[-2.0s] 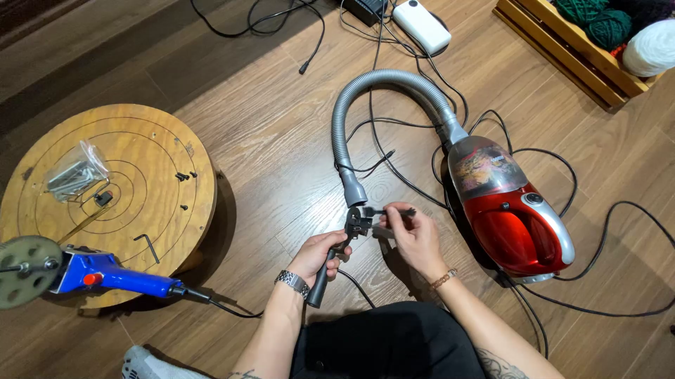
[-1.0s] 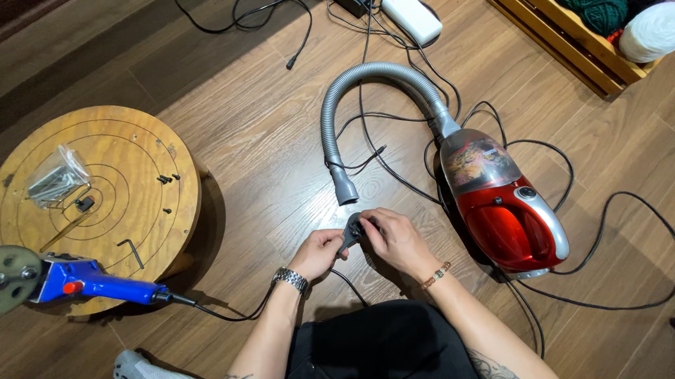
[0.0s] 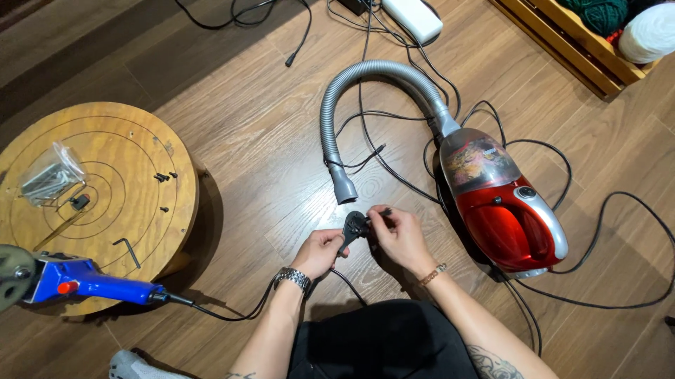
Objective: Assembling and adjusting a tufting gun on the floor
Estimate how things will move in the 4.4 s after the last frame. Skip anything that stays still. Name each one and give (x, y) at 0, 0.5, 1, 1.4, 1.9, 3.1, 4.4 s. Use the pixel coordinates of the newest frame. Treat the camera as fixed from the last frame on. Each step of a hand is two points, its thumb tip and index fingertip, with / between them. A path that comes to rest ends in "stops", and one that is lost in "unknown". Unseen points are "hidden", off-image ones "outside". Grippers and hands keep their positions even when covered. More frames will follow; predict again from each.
black tufting gun side handle: (347, 240) (351, 245) (330, 229) (333, 221) (334, 221) (340, 218) (336, 226)
small black cleaning brush: (381, 214) (387, 203) (380, 203) (364, 218) (359, 217) (395, 197) hidden
left hand: (343, 239)/(351, 236) (344, 246)/(354, 243) (320, 238)/(327, 221) (324, 233)/(327, 224) (328, 231)/(328, 228) (345, 223)/(341, 222) (343, 233)/(333, 220)
right hand: (371, 214)/(368, 212) (389, 200)/(382, 199) (376, 199)/(370, 201) (355, 219)/(349, 216) (357, 218)/(352, 215) (391, 200)/(390, 214) (518, 208)/(523, 193)

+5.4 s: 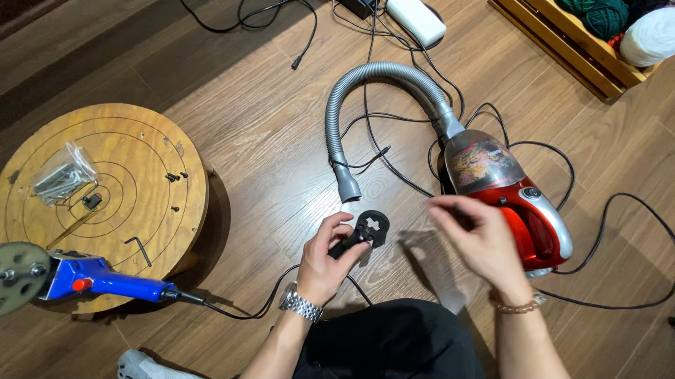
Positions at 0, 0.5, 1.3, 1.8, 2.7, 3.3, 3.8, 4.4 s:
black tufting gun side handle: (356, 238) (349, 242) (178, 199) (118, 144) (144, 129) (258, 103) (216, 88) (120, 134)
blue-handled tufting gun: (40, 275) (40, 275) (40, 275) (40, 275) (79, 242) (86, 252) (89, 245) (66, 246)
left hand: (366, 244)/(350, 217) (363, 248)/(350, 211) (162, 241)/(136, 209) outside outside (16, 346)/outside (42, 328)/outside (28, 328)/outside
right hand: (430, 210)/(426, 200) (385, 233)/(378, 218) (198, 222)/(204, 216) (146, 155)/(162, 155) (127, 199)/(132, 193) (271, 121)/(283, 111) (227, 108)/(248, 112) (164, 150)/(150, 132)

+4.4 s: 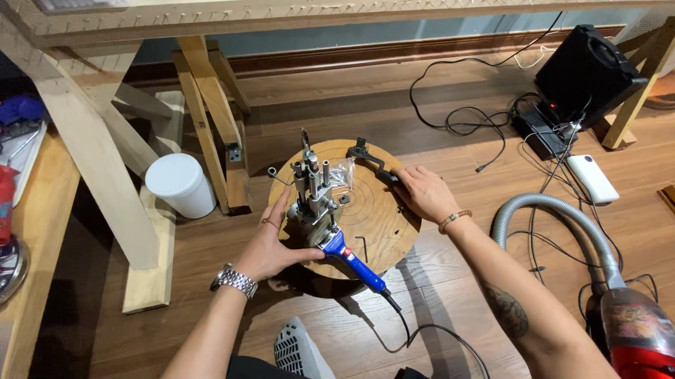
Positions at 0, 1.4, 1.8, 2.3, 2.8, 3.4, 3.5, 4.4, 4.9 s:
blue-handled tufting gun: (319, 219) (320, 217) (320, 222) (318, 221) (312, 219) (384, 243) (413, 261) (445, 284) (431, 281)
thin brass tool: hidden hidden (348, 200) (379, 248) (371, 243) (472, 244) (518, 256) outside (624, 331)
left hand: (323, 261)/(287, 189) (321, 262)/(286, 188) (319, 261)/(302, 259) (368, 253)/(352, 264) (355, 273)/(344, 273) (398, 307)/(384, 313) (419, 329)/(408, 317) (405, 330)/(400, 320) (394, 323)/(387, 310)
right hand: (398, 188)/(396, 174) (342, 207)/(344, 209) (356, 208)/(355, 204) (386, 254)/(387, 259) (366, 250)/(377, 252) (468, 247)/(458, 251) (505, 256)/(494, 253) (647, 332)/(638, 323) (576, 321)/(582, 298)

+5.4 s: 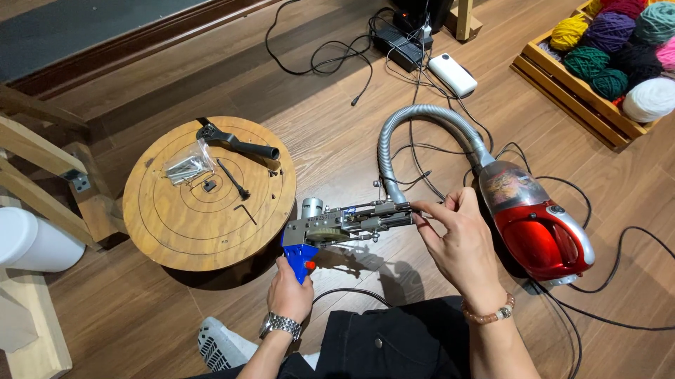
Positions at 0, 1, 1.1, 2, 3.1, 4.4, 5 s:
thin brass tool: (428, 215) (447, 212) (444, 213) (453, 224) (419, 212) hidden hidden
right hand: (417, 219)/(412, 202) (431, 208)/(426, 201) (427, 212)/(424, 202) (451, 203)/(447, 197) (404, 215)/(402, 218) (556, 198)/(557, 200) (570, 213)/(584, 247)

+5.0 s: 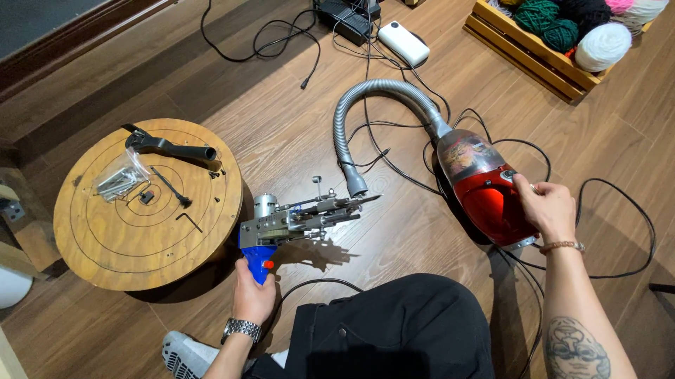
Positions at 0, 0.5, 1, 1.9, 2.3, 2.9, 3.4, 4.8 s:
blue-handled tufting gun: (283, 225) (281, 225) (281, 224) (305, 234) (304, 233) (317, 225) (313, 218) (296, 233)
thin brass tool: hidden hidden hidden (426, 248) (425, 249) (423, 236) (406, 232) (410, 250)
left hand: (268, 275)/(253, 266) (266, 276)/(254, 268) (267, 275)/(257, 268) (281, 277)/(264, 266) (280, 276)/(263, 263) (290, 277)/(279, 263) (317, 293)/(321, 281) (346, 308)/(336, 324)
right hand: (518, 176)/(533, 208) (504, 168)/(523, 198) (508, 164)/(522, 196) (412, 253)/(410, 240) (413, 255)/(414, 244) (409, 238)/(409, 235) (405, 234)/(410, 235) (321, 290)/(301, 281)

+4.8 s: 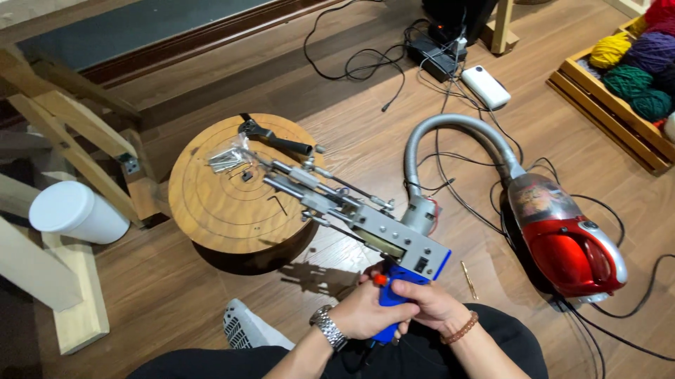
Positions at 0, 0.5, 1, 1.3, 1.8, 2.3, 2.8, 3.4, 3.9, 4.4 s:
small black cleaning brush: (268, 171) (268, 171) (268, 171) (268, 171) (268, 171) (268, 171) (258, 153) (289, 160) (505, 210) (508, 220)
blue-handled tufting gun: (380, 232) (383, 233) (382, 235) (385, 235) (365, 214) (364, 208) (359, 204) (376, 206) (372, 220) (382, 223)
left hand: (417, 309)/(406, 322) (416, 311)/(403, 327) (413, 311)/(398, 327) (410, 309)/(403, 313) (383, 284)/(385, 288) (357, 269)/(347, 267) (347, 267)/(332, 259) (347, 264)/(331, 257) (353, 265)/(346, 265) (365, 270)/(356, 262)
right hand: (394, 288)/(371, 278) (395, 295)/(376, 279) (394, 296)/(377, 278) (393, 293)/(361, 281) (371, 278)/(373, 285) (336, 309)/(348, 312) (251, 172)/(265, 172) (297, 178)/(303, 173) (504, 206)/(496, 208) (513, 216)/(507, 215)

